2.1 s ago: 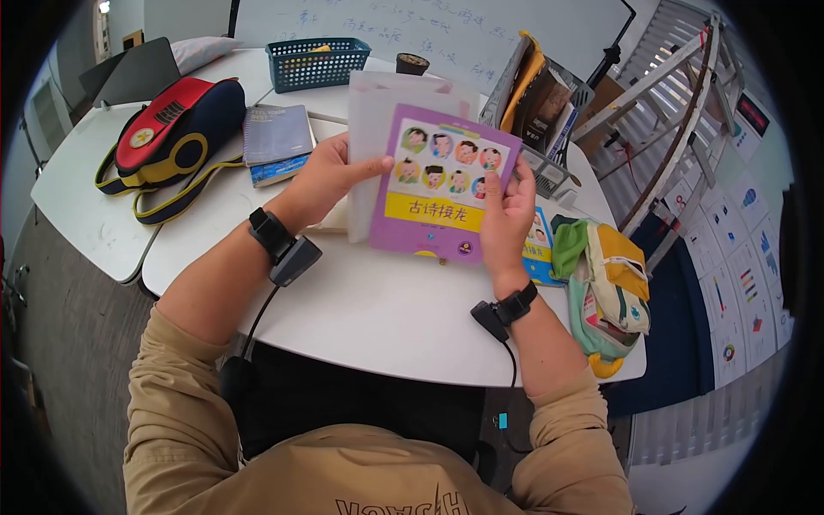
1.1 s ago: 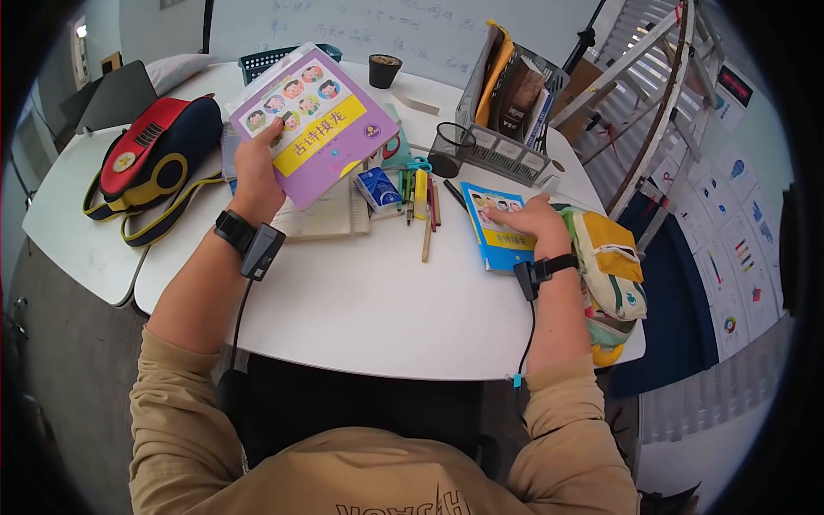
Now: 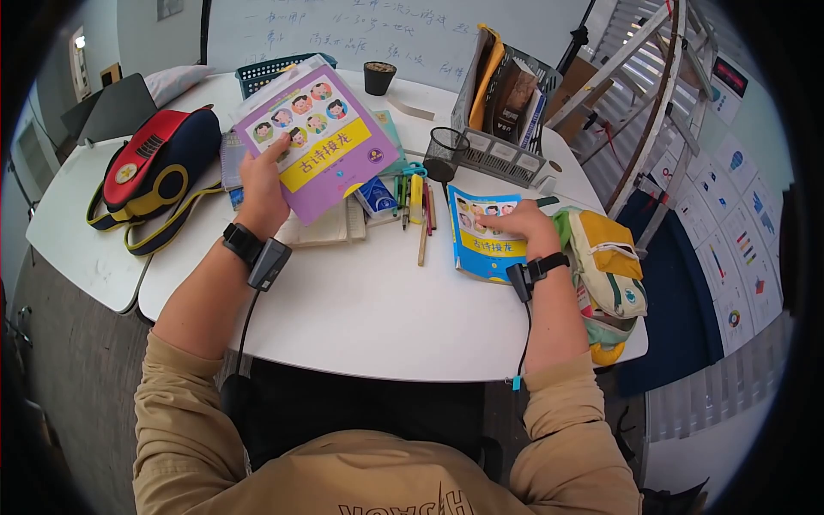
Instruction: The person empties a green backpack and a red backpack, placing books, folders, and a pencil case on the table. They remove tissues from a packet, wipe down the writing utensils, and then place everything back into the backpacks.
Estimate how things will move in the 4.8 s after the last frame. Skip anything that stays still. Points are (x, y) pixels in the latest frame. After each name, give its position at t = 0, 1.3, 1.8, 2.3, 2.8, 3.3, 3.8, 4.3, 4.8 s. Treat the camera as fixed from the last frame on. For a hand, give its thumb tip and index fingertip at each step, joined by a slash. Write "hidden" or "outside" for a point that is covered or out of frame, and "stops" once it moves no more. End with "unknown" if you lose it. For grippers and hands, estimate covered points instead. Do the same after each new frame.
purple children's book: (317, 143) (334, 170) (326, 160) hidden hidden hidden hidden hidden hidden
blue children's book: (487, 236) (415, 178) (392, 206) (390, 225) (397, 223) (397, 221) (351, 150) (371, 157) (386, 150)
translucent plastic zip folder: (277, 85) (344, 90) (401, 117) (414, 146) (420, 150) (422, 150) (313, 72) (340, 84) (354, 77)
left hand: (290, 135)/(288, 127) (337, 155)/(335, 135) (363, 180)/(361, 158) (371, 216)/(370, 175) (385, 220)/(377, 181) (386, 217)/(380, 185) (317, 134)/(320, 126) (351, 163)/(347, 146) (332, 165)/(342, 143)
right hand: (478, 224)/(512, 217) (474, 153)/(470, 148) (440, 183)/(461, 170) (414, 213)/(440, 176) (420, 213)/(442, 184) (414, 210)/(453, 174) (416, 205)/(414, 183) (404, 209)/(399, 189) (411, 203)/(403, 181)

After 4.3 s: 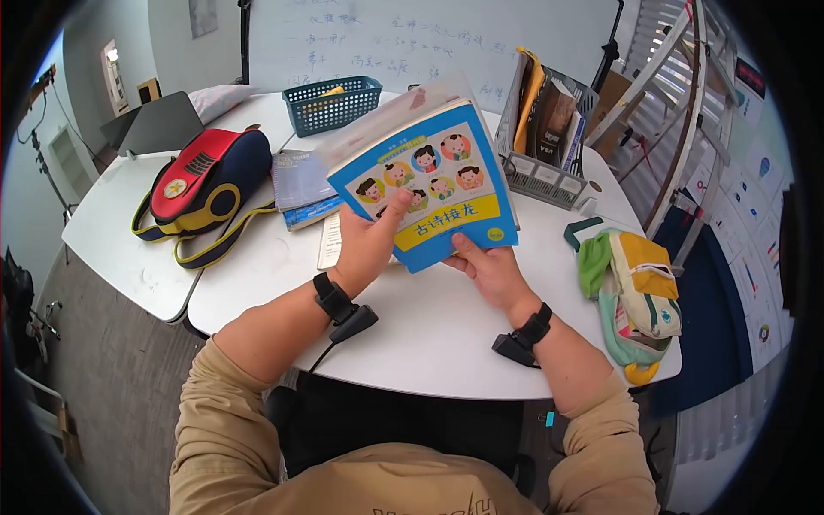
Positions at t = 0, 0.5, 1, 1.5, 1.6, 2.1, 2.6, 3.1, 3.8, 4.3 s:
blue children's book: (427, 187) (439, 180) (457, 181) (499, 157) (502, 156) (604, 189) (720, 310) (711, 351) (662, 396) (650, 397)
translucent plastic zip folder: (393, 113) (405, 106) (324, 104) (326, 227) stops
left hand: (410, 193)/(404, 175) (390, 193)/(397, 171) (298, 132)/(311, 125) (292, 239)/(296, 228) (299, 239)/(286, 226) (494, 305)/(504, 267) (561, 354)/(574, 329) (631, 337)/(656, 304) (632, 328)/(662, 307) (646, 306)/(676, 287)
right hand: (457, 235)/(452, 215) (464, 230)/(455, 208) (482, 223)/(472, 199) (516, 203)/(502, 185) (517, 204)/(505, 186) (621, 250)/(610, 220) (717, 358)/(717, 338) (711, 390)/(709, 375) (673, 427)/(669, 414) (671, 425)/(663, 413)

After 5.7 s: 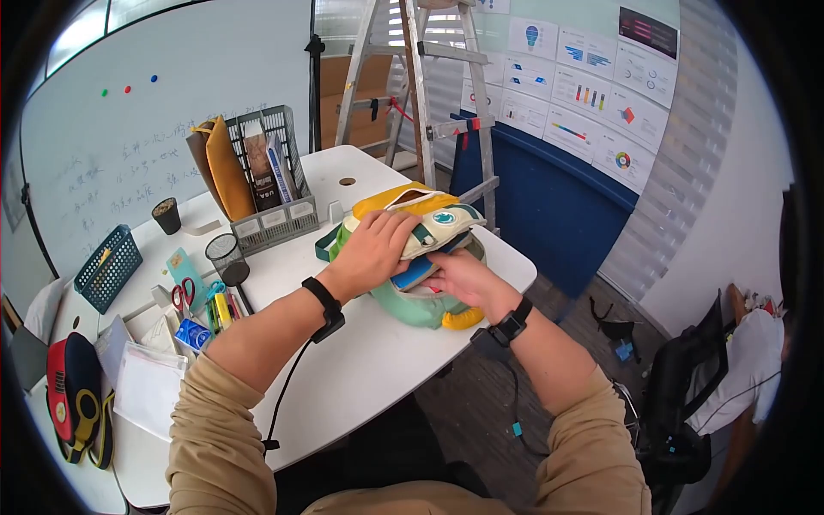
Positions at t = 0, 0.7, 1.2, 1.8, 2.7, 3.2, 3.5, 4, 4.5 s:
blue tissue packet: (194, 335) (194, 335) (193, 332) (185, 320) (191, 316) (196, 312) (193, 316) (194, 316) (204, 325)
left hand: (402, 261)/(417, 217) (335, 300)/(336, 263) (199, 352)/(180, 324) (168, 320)/(167, 312) (164, 320)/(172, 322) (177, 326)/(174, 314) (176, 324)/(164, 311) (180, 328)/(173, 316) (187, 333)/(183, 326)
right hand: (426, 252)/(418, 247) (428, 293)/(439, 290) (212, 318)/(221, 316) (197, 336)/(188, 308) (196, 336)/(190, 302) (198, 316)/(203, 316) (195, 322)/(198, 319) (196, 328)/(195, 318) (195, 315)/(188, 315)

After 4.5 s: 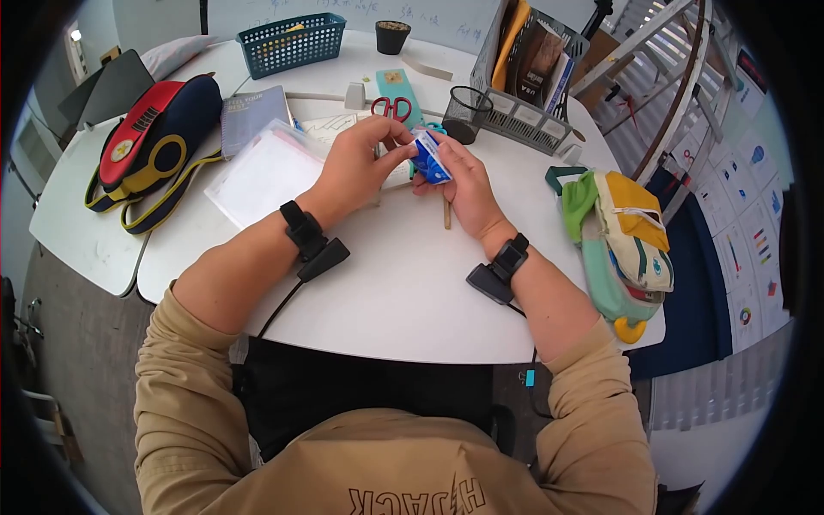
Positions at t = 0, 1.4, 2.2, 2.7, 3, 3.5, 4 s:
blue tissue packet: (430, 157) (432, 162) (403, 116) (417, 135) stops
left hand: (408, 150)/(405, 140) (415, 144)/(416, 144) (375, 98)/(379, 101) (391, 116)/(396, 118) stops
right hand: (445, 140)/(418, 134) (443, 145)/(422, 165) (448, 145)/(423, 157) (433, 154)/(435, 150) (436, 150)/(436, 148) (438, 149)/(439, 151) (444, 147)/(446, 147)

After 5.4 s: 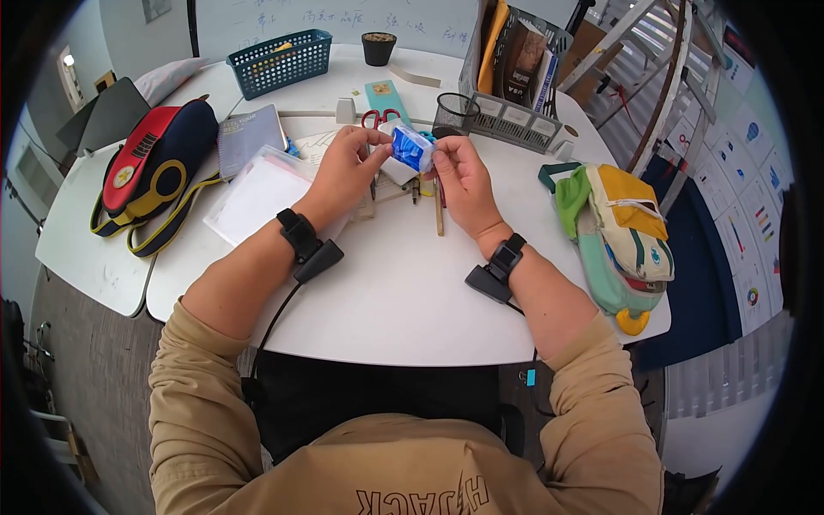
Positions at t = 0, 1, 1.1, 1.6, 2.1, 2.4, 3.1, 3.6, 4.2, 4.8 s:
translucent plastic zip folder: (260, 198) (260, 198) (260, 198) (260, 198) (260, 198) (260, 198) (260, 198) (260, 198) (260, 198) (306, 223)
blue tissue packet: (411, 148) (455, 124) (459, 120) (487, 122) (486, 116) (498, 132) (512, 160) stops
folded white tissue: hidden (399, 164) (399, 164) (399, 164) (399, 164) (399, 164) (452, 128) (441, 139) (453, 171) (452, 175)
folded white tissue: hidden hidden hidden hidden hidden hidden (427, 149) (411, 174) stops
left hand: (386, 151)/(386, 143) (369, 129)/(371, 130) (365, 129)/(366, 128) (357, 128)/(358, 125) (355, 128)/(355, 125) (362, 138)/(360, 129) (386, 150)/(380, 127) (360, 138)/(356, 119) (374, 177)/(377, 159) (326, 145)/(319, 123)
right hand: (436, 155)/(432, 153) (485, 135)/(480, 134) (487, 136)/(483, 134) (509, 140)/(501, 142) (507, 134)/(502, 133) (477, 138)/(477, 136) (437, 147)/(449, 128) (458, 140)/(473, 121) (460, 136)/(463, 134) (475, 132)/(474, 132)

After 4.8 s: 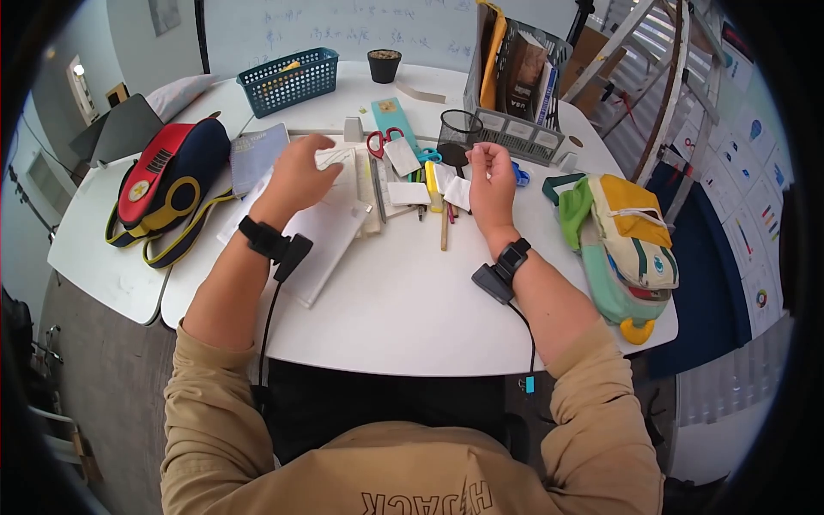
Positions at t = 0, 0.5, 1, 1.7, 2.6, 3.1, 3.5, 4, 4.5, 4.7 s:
translucent plastic zip folder: (315, 238) (305, 251) (353, 132) (376, 140) (363, 157) stops
left hand: (333, 164)/(327, 143) (300, 197)/(318, 189) (295, 125)/(299, 121) (308, 128)/(318, 130) (289, 123)/(293, 122) (279, 119)/(288, 119) (278, 119)/(285, 119) (275, 116)/(284, 118) (284, 123)/(292, 123) (284, 121)/(293, 122)
right hand: (476, 148)/(475, 149) (476, 150)/(475, 150) (453, 165)/(443, 156) (429, 176)/(423, 178) (424, 183)/(417, 182) (422, 187)/(417, 187) (421, 188)/(417, 191) (423, 185)/(420, 188) (429, 181)/(423, 182) (429, 179)/(425, 181)

